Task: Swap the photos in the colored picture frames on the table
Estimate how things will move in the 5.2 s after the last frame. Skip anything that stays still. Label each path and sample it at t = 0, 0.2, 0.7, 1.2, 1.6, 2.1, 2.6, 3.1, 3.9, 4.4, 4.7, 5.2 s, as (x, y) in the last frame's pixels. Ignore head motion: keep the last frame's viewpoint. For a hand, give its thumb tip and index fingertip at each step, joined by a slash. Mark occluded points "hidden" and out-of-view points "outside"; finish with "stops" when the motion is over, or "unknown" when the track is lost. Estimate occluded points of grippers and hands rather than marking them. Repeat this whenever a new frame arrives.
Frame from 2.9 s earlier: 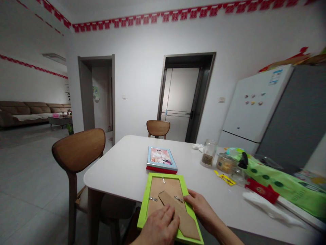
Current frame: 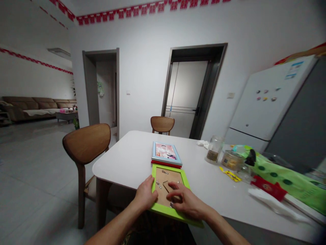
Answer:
lime green picture frame: (171, 191) (171, 191) (171, 190) (174, 201) (172, 191) (176, 190) (179, 188) (182, 192) stops
brown backing board of the green frame: (170, 189) (170, 189) (170, 188) (167, 178) (136, 176) (136, 180) stops
photo of woman in green dress with beige back: hidden hidden hidden hidden (172, 189) (176, 188) (167, 170) (156, 183) (158, 184) (158, 184) (157, 180) (164, 164)
left hand: (155, 192)/(155, 177) (155, 192)/(155, 178) (159, 190)/(156, 178) (155, 175)/(155, 175) (130, 173)/(131, 174) (148, 185)/(146, 171) (165, 186)/(168, 170) (142, 193)/(141, 180) (153, 201)/(158, 186) (154, 193)/(159, 184) (153, 188)/(159, 181) (159, 166)/(160, 165)
right hand: (176, 205)/(169, 200) (172, 202)/(168, 199) (176, 193)/(171, 183) (168, 179)/(166, 172) (187, 189)/(188, 181) (193, 186)/(193, 176) (189, 183)/(193, 174) (199, 191)/(199, 185) (198, 191)/(198, 185) (198, 191)/(198, 185) (198, 191)/(198, 184) (186, 180)/(181, 177)

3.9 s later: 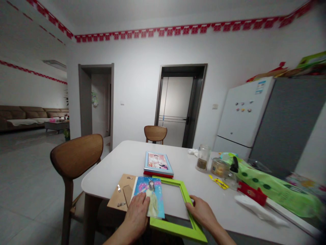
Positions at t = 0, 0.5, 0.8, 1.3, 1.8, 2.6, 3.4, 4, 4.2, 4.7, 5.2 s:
lime green picture frame: (174, 204) (173, 204) (173, 203) (171, 203) (174, 205) (173, 203) (170, 202) (171, 202) (171, 202) (169, 202) (168, 202)
brown backing board of the green frame: (124, 193) (124, 193) (124, 193) (124, 193) (124, 193) (124, 193) (124, 193) (128, 191) (132, 191) (168, 201) (166, 202)
photo of woman in green dress with beige back: (149, 196) (149, 196) (148, 192) (154, 175) (178, 197) (171, 198) (169, 199) (170, 201) (170, 201) hidden hidden
left hand: (144, 215)/(150, 198) (145, 206)/(150, 196) (144, 201)/(150, 193) (148, 177)/(151, 176) (159, 208)/(155, 191) (161, 232)/(163, 218) (163, 238)/(166, 220) (114, 208)/(122, 195) (123, 206)/(129, 195) (164, 219)/(165, 220) (161, 234)/(162, 218)
right hand: (188, 201)/(189, 195) (188, 201)/(188, 195) (188, 201)/(188, 194) (175, 190)/(171, 187) (187, 194)/(182, 188) (180, 192)/(174, 191) (177, 198)/(181, 197) (129, 209)/(132, 196) (141, 204)/(139, 189) (187, 216)/(179, 208) (180, 218)/(175, 210)

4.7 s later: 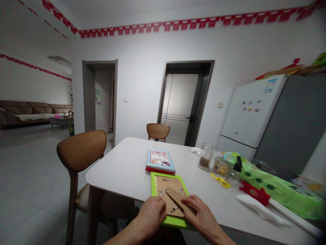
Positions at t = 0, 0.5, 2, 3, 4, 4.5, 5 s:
lime green picture frame: (171, 197) (169, 197) (169, 196) (168, 196) (168, 202) (169, 204) (180, 177)
brown backing board of the green frame: (171, 195) (168, 195) (167, 195) (166, 193) (165, 200) (167, 202) (187, 176)
left hand: (165, 212)/(167, 214) (162, 226)/(163, 211) (159, 222)/(160, 206) (158, 222)/(161, 207) (159, 234)/(160, 215) outside/(175, 218) (180, 193)/(178, 184)
right hand: (188, 211)/(180, 203) (181, 212)/(177, 205) (177, 193)/(176, 196) (158, 195)/(155, 198) (163, 179)/(164, 181) (175, 178)/(175, 183) unknown

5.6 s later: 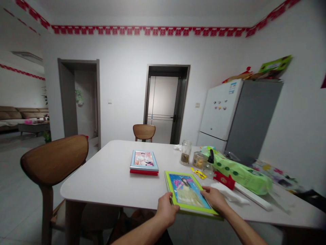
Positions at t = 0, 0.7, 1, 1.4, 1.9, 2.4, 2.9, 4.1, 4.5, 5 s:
light blue picture frame: (144, 161) (143, 160) (143, 164) (145, 178) (150, 198) (146, 204) (146, 203) (145, 201) (147, 204) (148, 204)
brown backing board of the blue frame: hidden hidden hidden hidden (150, 197) (146, 203) (146, 202) (145, 200) (147, 203) (147, 202)
pink portrait photo with beige back: (144, 160) (143, 160) (143, 163) (146, 176) hidden hidden hidden hidden hidden hidden
red picture frame with purple photo: (144, 171) (144, 171) (136, 154) (119, 163) stops
left hand: (177, 208)/(175, 194) (141, 184)/(139, 178) (136, 178)/(135, 179) (141, 180)/(141, 175) (162, 224)/(165, 206) (161, 235)/(166, 222) (133, 239)/(132, 216) (135, 238)/(132, 222) (136, 244)/(133, 223) (137, 243)/(133, 223)
right hand: (201, 190)/(198, 188) (149, 173)/(148, 165) (144, 175)/(142, 171) (145, 185)/(144, 176) (163, 189)/(162, 180) (163, 202)/(160, 194) (159, 197)/(156, 197) (133, 196)/(132, 197) (143, 183)/(144, 186) (145, 184)/(143, 182)

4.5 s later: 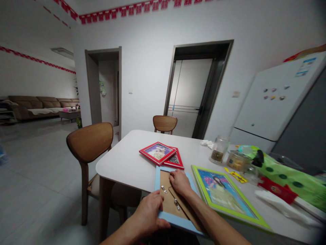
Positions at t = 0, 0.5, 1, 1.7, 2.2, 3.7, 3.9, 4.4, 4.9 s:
light blue picture frame: (177, 196) (177, 196) (176, 195) (172, 192) (167, 196) (177, 191) (176, 190) (177, 190) (182, 200)
brown backing board of the blue frame: (176, 195) (177, 195) (177, 194) (173, 190) (170, 194) (175, 189) (175, 189) stops
left hand: (168, 232)/(164, 211) (169, 230)/(164, 211) (167, 225)/(164, 206) (165, 224)/(164, 198) (154, 226)/(159, 209) (167, 218)/(166, 197) (167, 217)/(165, 198) (166, 216)/(166, 192) (168, 198)/(163, 180)
right hand: (170, 174)/(170, 178) (172, 175)/(169, 174) (181, 198)/(179, 189) (177, 196)/(174, 190) (176, 203)/(171, 192) (179, 194)/(178, 190) (181, 194)/(180, 195) (183, 194)/(180, 189) (180, 188)/(177, 183)

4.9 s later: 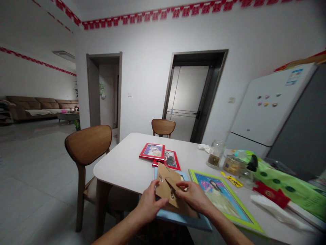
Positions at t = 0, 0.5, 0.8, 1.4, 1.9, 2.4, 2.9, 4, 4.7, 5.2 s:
light blue picture frame: (178, 203) (176, 195) (174, 193) (175, 193) (175, 194) (174, 195) (171, 196) (173, 193) stops
brown backing board of the blue frame: (171, 189) (141, 176) (134, 176) (131, 176) (131, 176) (131, 176) (131, 176) (131, 176) (131, 176) (136, 174)
pink portrait photo with beige back: hidden (175, 193) (173, 192) (170, 182) (149, 184) (151, 185) (155, 166) (172, 191) stops
left hand: (164, 201)/(161, 183) (133, 176)/(132, 170) (124, 174)/(123, 167) (175, 199)/(181, 183) (137, 189)/(136, 180) (147, 203)/(154, 189) (146, 170)/(149, 166) (164, 221)/(164, 208) (144, 202)/(150, 188) (126, 191)/(130, 179)
right hand: (176, 191)/(174, 186) (190, 195)/(190, 186) (190, 193)/(189, 183) (186, 184)/(188, 174) (189, 192)/(188, 190) (185, 192)/(183, 187) (169, 183)/(165, 181) (183, 188)/(183, 188) (177, 188)/(177, 187) (135, 190)/(136, 182)

